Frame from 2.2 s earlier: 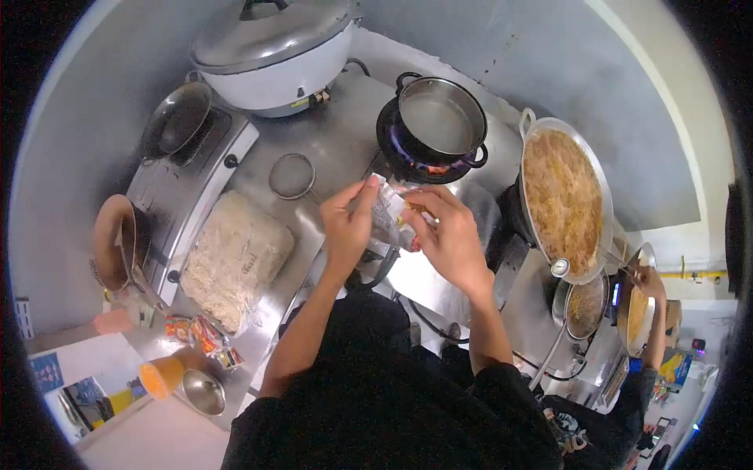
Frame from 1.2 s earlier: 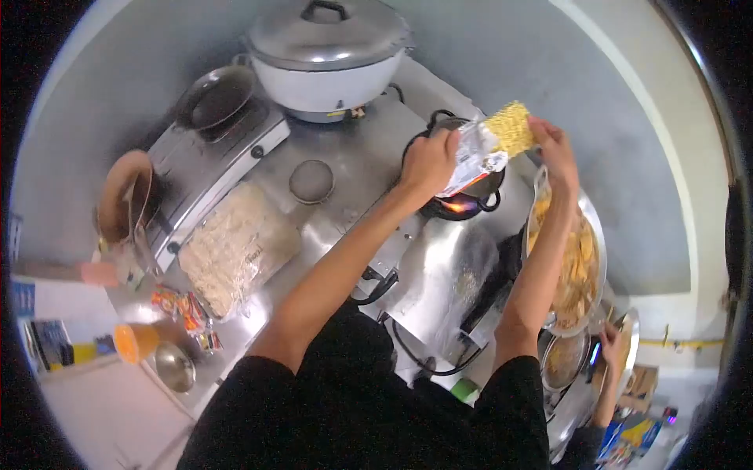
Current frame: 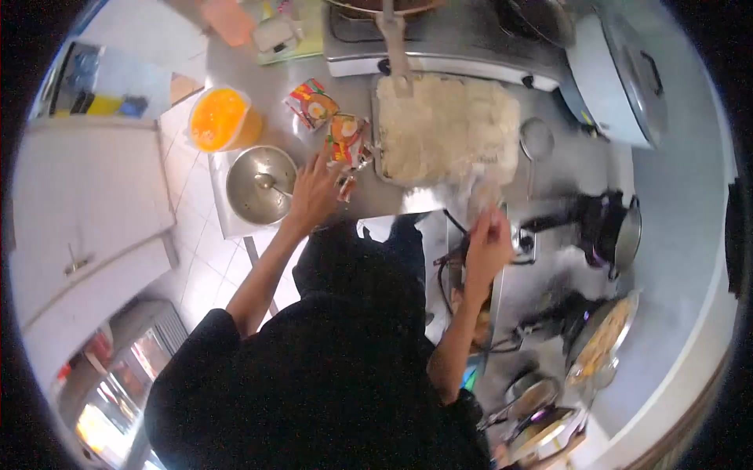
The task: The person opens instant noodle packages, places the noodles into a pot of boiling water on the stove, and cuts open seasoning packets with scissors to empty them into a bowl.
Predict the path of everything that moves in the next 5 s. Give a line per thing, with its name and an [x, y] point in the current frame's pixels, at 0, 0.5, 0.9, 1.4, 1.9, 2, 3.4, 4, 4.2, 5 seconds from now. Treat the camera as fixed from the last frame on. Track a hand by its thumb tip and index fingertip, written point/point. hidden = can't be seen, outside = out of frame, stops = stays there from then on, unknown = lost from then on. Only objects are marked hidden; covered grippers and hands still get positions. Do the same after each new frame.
instant noodle packet: [484, 195] [491, 139] stops
instant noodle packet: [346, 139] [363, 146] [423, 191] [560, 211] [650, 254] [648, 251] [624, 246] [644, 266] [643, 270] [582, 221]
left hand: [340, 174]/[340, 159] [365, 150]/[360, 143] [448, 219]/[443, 214] [582, 199]/[583, 200] [663, 241]/[658, 234] [662, 239]/[656, 234] [642, 228]/[632, 236] [663, 254]/[654, 248] [662, 255]/[655, 246] [606, 220]/[600, 223]
right hand: [487, 209]/[485, 208] [379, 189]/[385, 177] [444, 220]/[458, 212] [603, 251]/[607, 247] [668, 279]/[661, 272] [663, 281]/[657, 275] [645, 283]/[646, 279] [652, 290]/[649, 285] [650, 292]/[643, 291] [612, 281]/[605, 287]

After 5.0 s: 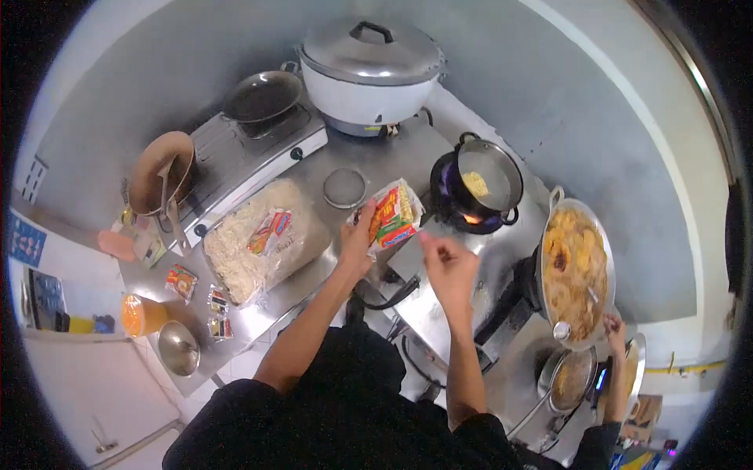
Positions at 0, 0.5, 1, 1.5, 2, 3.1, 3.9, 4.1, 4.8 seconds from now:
instant noodle packet: [392, 216] [320, 277] [331, 272] [343, 256] [356, 250] [361, 283] [399, 224] [324, 268] [250, 312]
yellow noodle block: hidden hidden hidden [375, 273] [377, 265] [359, 299] [498, 171] [466, 165] hidden
left hand: [370, 199]/[380, 204] [301, 248]/[319, 251] [322, 292]/[322, 269] [349, 295]/[347, 277] [350, 287]/[353, 282] [365, 259]/[365, 255] [378, 217]/[381, 216] [301, 276]/[305, 271] [232, 319]/[222, 301]
right hand: [421, 239]/[427, 251] [344, 289]/[353, 277] [346, 298]/[356, 296] [365, 273]/[368, 276] [366, 266]/[375, 272] [373, 285]/[376, 279] [527, 183]/[527, 198] [393, 283]/[400, 265] [273, 315]/[275, 306]

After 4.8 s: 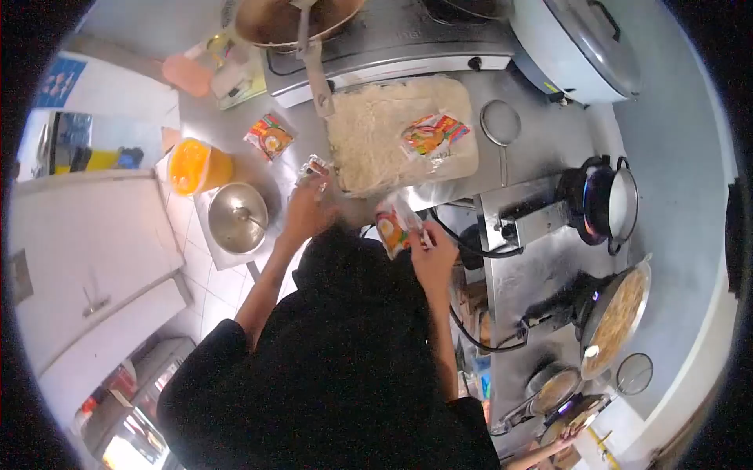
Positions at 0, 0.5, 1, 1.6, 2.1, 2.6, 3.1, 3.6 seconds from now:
instant noodle packet: [434, 134] [434, 134] [436, 134] [319, 144] [298, 121] [279, 133] stops
instant noodle packet: [397, 224] [340, 126] [315, 128] hidden hidden [317, 128] stops
instant noodle packet: [269, 135] [269, 135] [269, 135] [268, 135] [268, 135] [264, 182] [328, 251] [349, 259]
left hand: [343, 212]/[338, 185] [315, 159]/[294, 136] [320, 143]/[319, 114] [284, 134]/[283, 117] [275, 138]/[257, 126] [262, 182]/[254, 163] [331, 203]/[352, 200] [361, 242]/[372, 202]
right hand: [414, 234]/[418, 223] [351, 143]/[366, 136] [439, 158]/[447, 134] [330, 148]/[341, 142] [314, 147]/[324, 140] [296, 156]/[295, 152] [343, 243]/[345, 238] [490, 228]/[482, 226]

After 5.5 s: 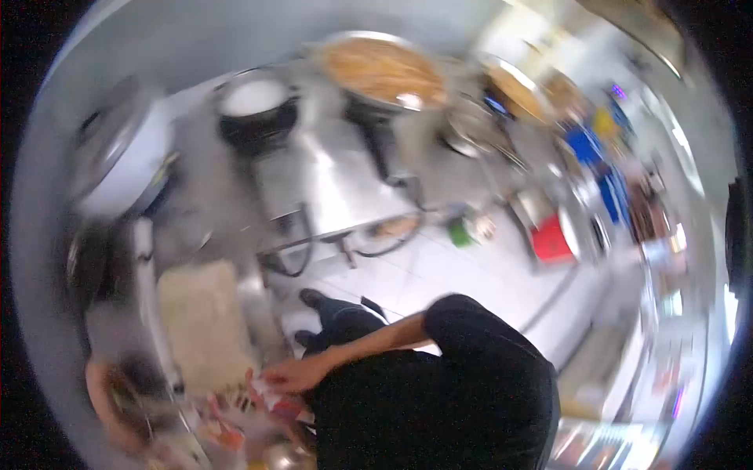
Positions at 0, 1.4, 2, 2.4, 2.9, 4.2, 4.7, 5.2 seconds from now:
instant noodle packet: [275, 397] [270, 362] [262, 360] [251, 377] [253, 386] [243, 370] [237, 368] [263, 418]
left hand: [252, 372]/[241, 361] [266, 360]/[262, 358] [259, 366]/[254, 359] [268, 373]/[235, 358] [254, 389]/[239, 376] [226, 376]/[219, 371] [244, 378]/[235, 373] [241, 440]/[239, 427]
right hand: [274, 380]/[266, 373] [275, 361]/[276, 347] [270, 358]/[268, 349] [250, 370]/[255, 364] [253, 374]/[251, 372] [251, 370]/[246, 357] [251, 378]/[227, 375] [283, 410]/[257, 406]

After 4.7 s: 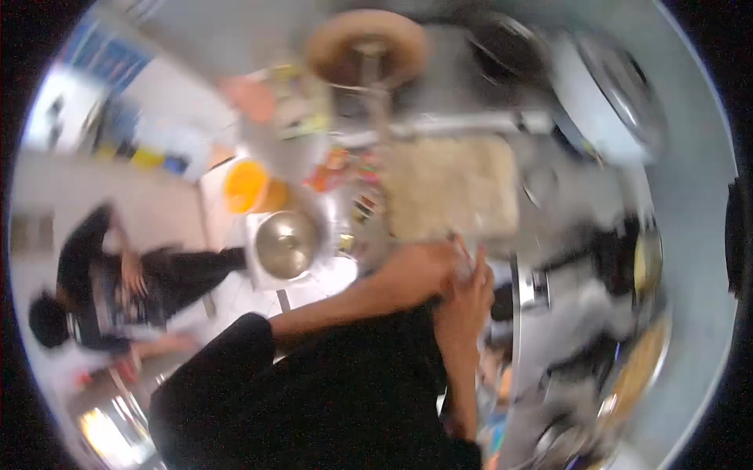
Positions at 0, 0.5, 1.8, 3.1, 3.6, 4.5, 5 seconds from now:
instant noodle packet: [461, 264] [383, 264] [337, 281] [625, 263] [622, 289] [596, 286] [572, 281]
yellow noodle block: hidden hidden [354, 270] hidden [598, 287] [575, 278] [553, 270]
left hand: [448, 269]/[452, 257] [361, 233]/[372, 228] [303, 268]/[327, 256] [620, 217]/[616, 234] [624, 290]/[621, 284] [602, 273]/[593, 274] [577, 269]/[568, 271]
right hand: [446, 277]/[455, 251] [389, 288]/[395, 257] [345, 248]/[343, 234] [636, 295]/[636, 284] [618, 294]/[621, 293] [595, 297]/[595, 302] [571, 292]/[574, 295]

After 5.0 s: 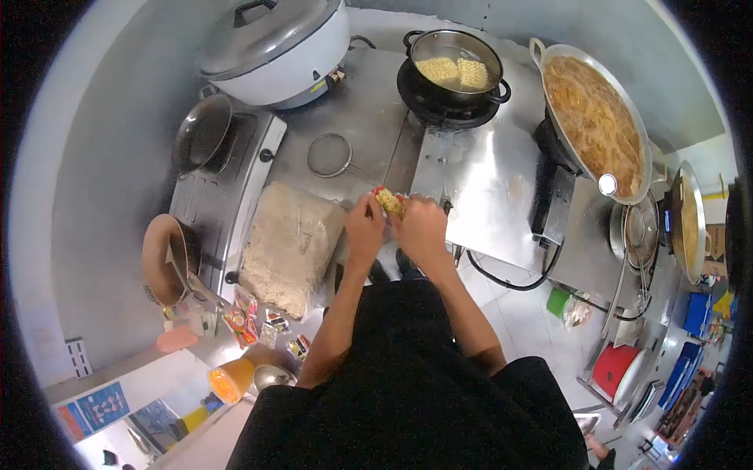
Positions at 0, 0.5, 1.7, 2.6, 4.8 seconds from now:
instant noodle packet: [387, 202] [376, 217] [425, 32] [355, 249] hidden
yellow noodle block: [389, 201] [380, 214] [449, 26] [451, 76] hidden
left hand: [377, 192]/[378, 200] [363, 204]/[363, 212] [388, 9]/[389, 22] [332, 233]/[340, 224] [292, 425]/[292, 423]
right hand: [397, 210]/[408, 204] [385, 226]/[390, 217] [451, 16]/[452, 28] [427, 223]/[419, 226] [194, 376]/[190, 371]

